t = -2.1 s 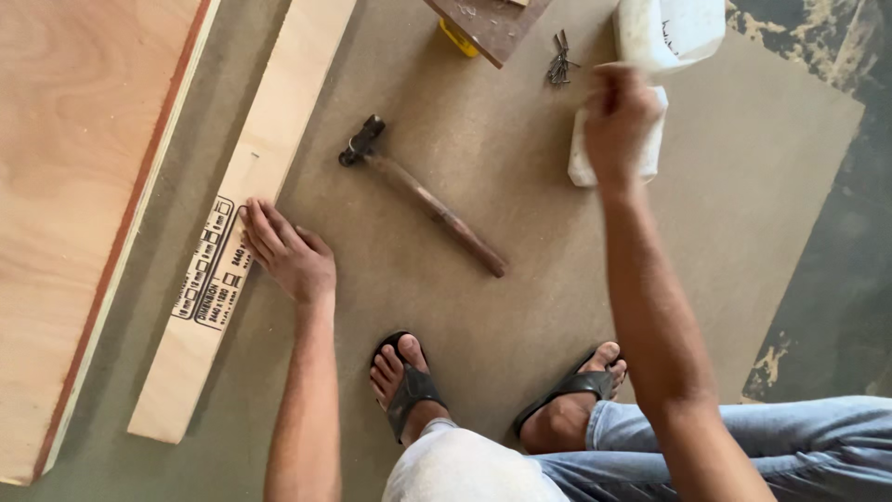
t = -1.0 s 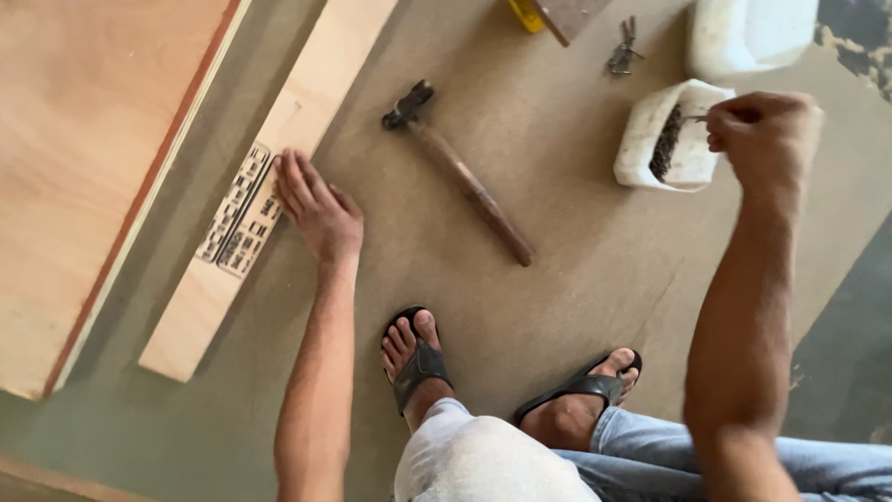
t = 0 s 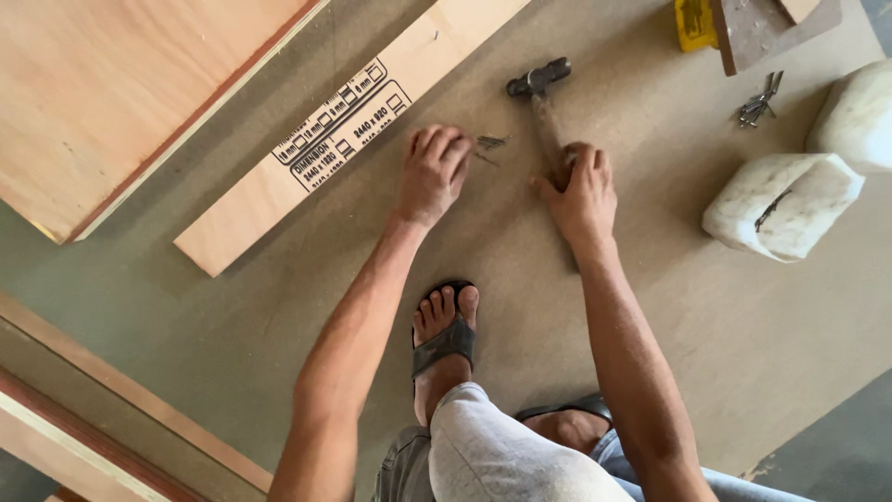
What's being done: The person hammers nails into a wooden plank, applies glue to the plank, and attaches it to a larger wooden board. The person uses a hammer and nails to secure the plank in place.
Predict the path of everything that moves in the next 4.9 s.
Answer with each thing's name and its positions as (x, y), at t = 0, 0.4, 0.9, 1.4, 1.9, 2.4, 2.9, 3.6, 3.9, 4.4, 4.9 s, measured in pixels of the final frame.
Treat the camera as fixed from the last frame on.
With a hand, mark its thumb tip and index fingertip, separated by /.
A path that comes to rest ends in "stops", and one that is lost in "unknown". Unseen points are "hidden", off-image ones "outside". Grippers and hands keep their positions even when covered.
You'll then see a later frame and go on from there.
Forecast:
ball-peen hammer with wooden handle: (555, 151) (560, 149) (556, 154) (327, 209) (286, 224) (251, 249) (246, 266) (271, 256) (271, 275) (327, 193) (567, 126)
thin steel nail: hidden hidden (471, 144) (220, 276) (212, 264) (209, 266) (208, 260) (210, 261) (207, 262) (187, 292) (167, 322)
left hand: (474, 155)/(472, 140) (477, 142)/(474, 128) (478, 146)/(474, 132) (220, 281)/(213, 276) (212, 273)/(206, 269) (208, 271)/(203, 268) (210, 267)/(205, 262) (212, 270)/(204, 266) (211, 270)/(201, 269) (202, 295)/(188, 293) (496, 187)/(497, 174)
right hand: (546, 176)/(577, 148) (552, 170)/(578, 153) (546, 162)/(558, 154) (347, 248)/(357, 242) (314, 262)/(329, 254) (293, 277)/(287, 256) (297, 291)/(291, 266) (313, 277)/(315, 257) (297, 303)/(289, 278) (367, 237)/(376, 226) (551, 182)/(556, 184)

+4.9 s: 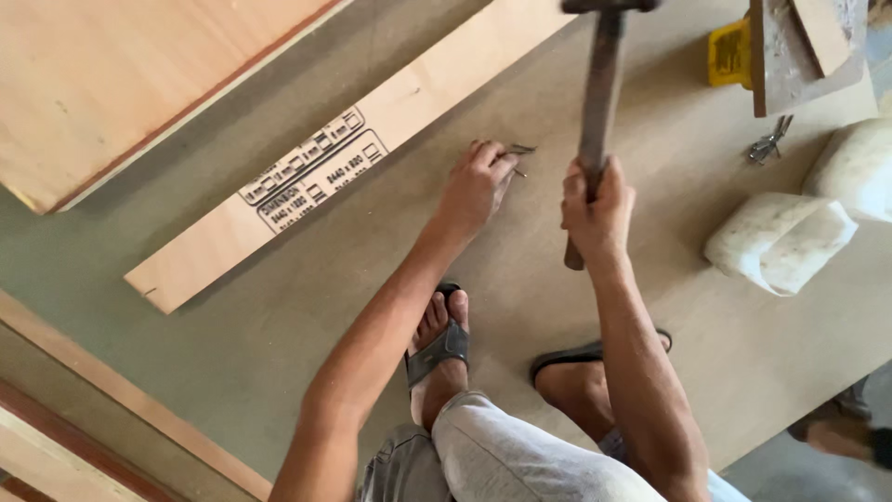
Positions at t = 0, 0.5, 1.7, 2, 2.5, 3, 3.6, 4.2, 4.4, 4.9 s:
ball-peen hammer with wooden handle: (595, 119) (559, 108) (460, 115) (453, 127) (386, 175) (443, 215) (383, 187) (509, 128) (579, 118) (564, 114)
thin steel nail: hidden (448, 154) (319, 144) (319, 145) (315, 149) (316, 152) (318, 152) hidden hidden hidden
left hand: (512, 173)/(514, 160) (443, 166)/(450, 158) (315, 150)/(310, 141) (319, 147)/(314, 141) (320, 158)/(314, 155) (321, 160)/(314, 158) (322, 164)/(316, 160) (411, 105)/(385, 81) (499, 159)/(504, 148) (499, 165)/(500, 161)
right hand: (574, 170)/(577, 173) (545, 162)/(544, 165) (460, 163)/(462, 170) (444, 179)/(452, 180) (421, 218)/(429, 199) (430, 242)/(438, 226) (420, 226)/(431, 207) (507, 165)/(519, 170) (563, 145)/(569, 155) (551, 146)/(560, 158)

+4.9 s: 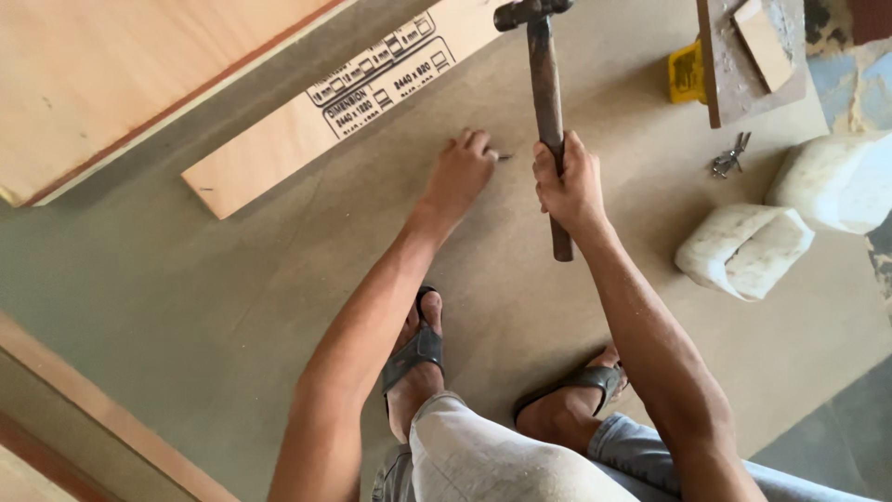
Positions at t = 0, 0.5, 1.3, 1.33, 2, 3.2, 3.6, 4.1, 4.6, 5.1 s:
ball-peen hammer with wooden handle: (549, 114) (515, 113) (412, 162) (411, 162) (378, 148) (377, 154) (374, 147) (351, 167) (374, 160) (468, 122)
thin steel nail: hidden (277, 178) (128, 147) (125, 146) (65, 157) (153, 203) outside stops
left hand: (488, 167)/(489, 163) (406, 149)/(402, 146) (309, 122)/(304, 122) (309, 122)/(304, 123) (311, 127)/(302, 125) (310, 150)/(305, 139) (310, 179)/(303, 147) (314, 182)/(301, 150) (313, 186)/(296, 150) (248, 213)/(226, 193)
right hand: (537, 146)/(546, 158) (506, 148)/(512, 158) (421, 190)/(429, 191) (420, 191)/(429, 191) (404, 190)/(416, 173) (407, 206)/(421, 185) (392, 178)/(408, 164) (368, 196)/(378, 178) (388, 193)/(400, 180) (471, 160)/(480, 158)

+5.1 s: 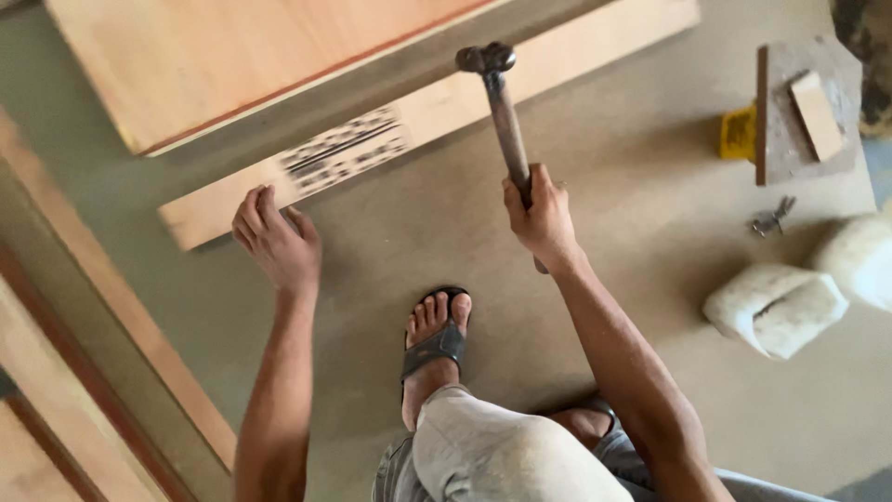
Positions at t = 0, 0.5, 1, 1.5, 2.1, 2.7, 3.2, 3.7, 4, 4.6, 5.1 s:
long plywood plank with printed label: (439, 109) (439, 109) (439, 109) (299, 162) (334, 144) stops
ball-peen hammer with wooden handle: (511, 146) (606, 140) (541, 136) (561, 138) (548, 161) (521, 162) (514, 141) (544, 157) (503, 156) (558, 126) (612, 126)
thin steel nail: (176, 224) (176, 224) (176, 224) (30, 275) (66, 250) stops
thin steel nail: hidden hidden (426, 141) (275, 157) (434, 94) (433, 95) (437, 103) (434, 105) (437, 102) (466, 84) (489, 70)
thin steel nail: hidden (535, 179) (535, 179) (535, 179) (535, 179) (535, 179) (535, 179) (535, 179) (535, 179) (535, 179) (554, 167)
left hand: (297, 208)/(281, 188) (530, 180)/(531, 171) (428, 154)/(426, 149) (276, 155)/(270, 149) (433, 98)/(430, 97) (431, 99)/(428, 96) (436, 106)/(432, 102) (436, 112)/(433, 107) (437, 110)/(433, 107) (448, 93)/(444, 91) (538, 186)/(538, 180)
right hand: (509, 182)/(519, 181) (582, 165)/(587, 172) (526, 175)/(529, 177) (540, 172)/(539, 173) (535, 189)/(537, 194) (515, 195)/(522, 198) (515, 191)/(529, 175) (522, 201)/(537, 193) (506, 195)/(522, 192) (552, 165)/(557, 166) (591, 149)/(593, 159)

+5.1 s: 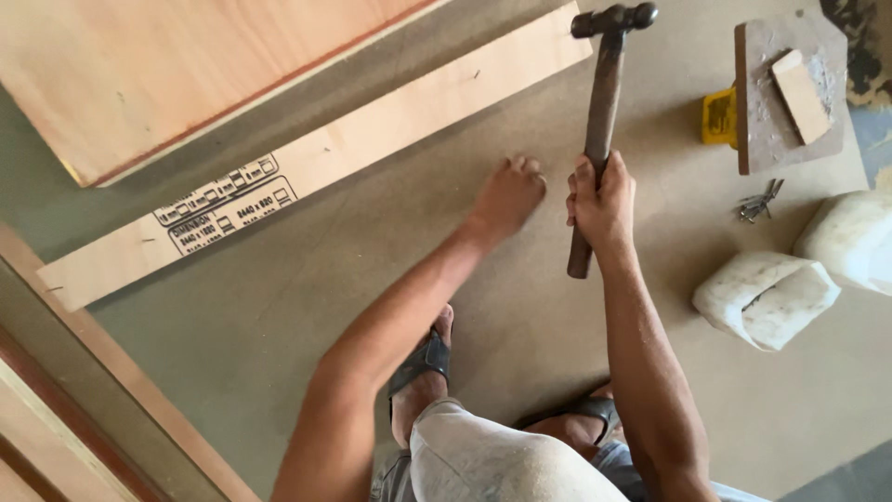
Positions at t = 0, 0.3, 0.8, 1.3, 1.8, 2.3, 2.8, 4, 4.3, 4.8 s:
ball-peen hammer with wooden handle: (599, 132) (570, 139) (497, 162) (466, 163) (454, 159) (438, 144) (455, 158) (541, 208) (588, 222) (588, 222)
brown board used as a lid: (790, 95) (790, 95) (790, 95) (790, 95) (790, 95) (790, 95) (790, 95) (790, 95) (784, 127) (809, 164)
small light wood piece: (800, 96) (800, 96) (800, 96) (800, 96) (800, 96) (800, 96) (800, 96) (800, 96) (814, 116) (825, 170)
thin steel nail: (541, 177) (512, 164) (390, 98) (390, 103) (391, 103) (394, 108) (391, 108) hidden hidden (509, 60)
left hand: (528, 192)/(529, 186) (504, 175)/(514, 166) (393, 106)/(390, 96) (390, 109)/(389, 102) (392, 111)/(390, 104) (393, 114)/(392, 110) (392, 116)/(389, 111) (437, 100)/(437, 94) (573, 99)/(575, 62) (653, 136)/(654, 140)
right hand: (579, 156)/(582, 167) (556, 163)/(559, 173) (501, 182)/(503, 190) (480, 194)/(481, 196) (471, 191)/(479, 192) (470, 190)/(484, 185) (476, 208)/(493, 195) (527, 244)/(561, 220) (719, 152)/(867, 88) (761, 185)/(824, 156)

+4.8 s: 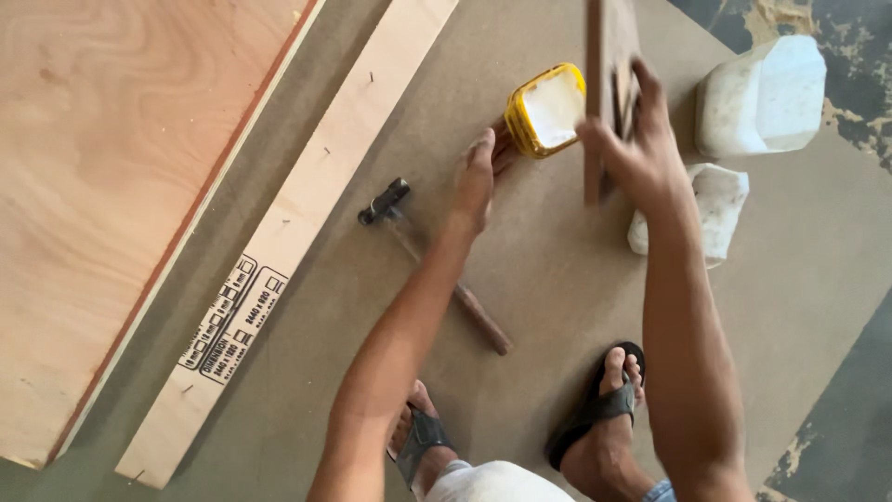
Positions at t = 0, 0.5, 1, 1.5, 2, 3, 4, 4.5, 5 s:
long plywood plank with printed label: (295, 216) (293, 221) (321, 241) (301, 240) (317, 234) (310, 334) (281, 377) (279, 387) (280, 389)
brown board used as a lid: (610, 91) (562, 246) stops
small light wood piece: (623, 91) (590, 184) (568, 247) stops
yellow glue tub: (546, 112) (546, 112) (550, 102) (561, 102) stops
thin steel nail: (138, 475) (149, 481) (151, 490) hidden hidden hidden hidden hidden hidden
thin steel nail: (187, 388) (206, 373) (229, 375) hidden hidden hidden hidden hidden hidden
thin steel nail: (371, 78) (376, 57) (414, 74) hidden hidden hidden hidden hidden hidden
thin steel nail: (329, 153) (343, 157) (356, 161) hidden hidden hidden hidden hidden hidden
left hand: (490, 131)/(501, 127) (360, 193)/(323, 143) (367, 192)/(339, 171) (329, 158)/(323, 170) (337, 159)/(326, 182) (333, 266)/(322, 286) (369, 260)/(313, 247) (373, 265)/(318, 251) (351, 270)/(312, 253)
right hand: (581, 135)/(632, 64) (533, 218)/(597, 155) (536, 144)/(580, 77) (505, 178)/(537, 131) (477, 239)/(505, 191) (551, 202)/(552, 162) (435, 167)/(418, 128) (426, 164)/(408, 125) (401, 213)/(383, 168)

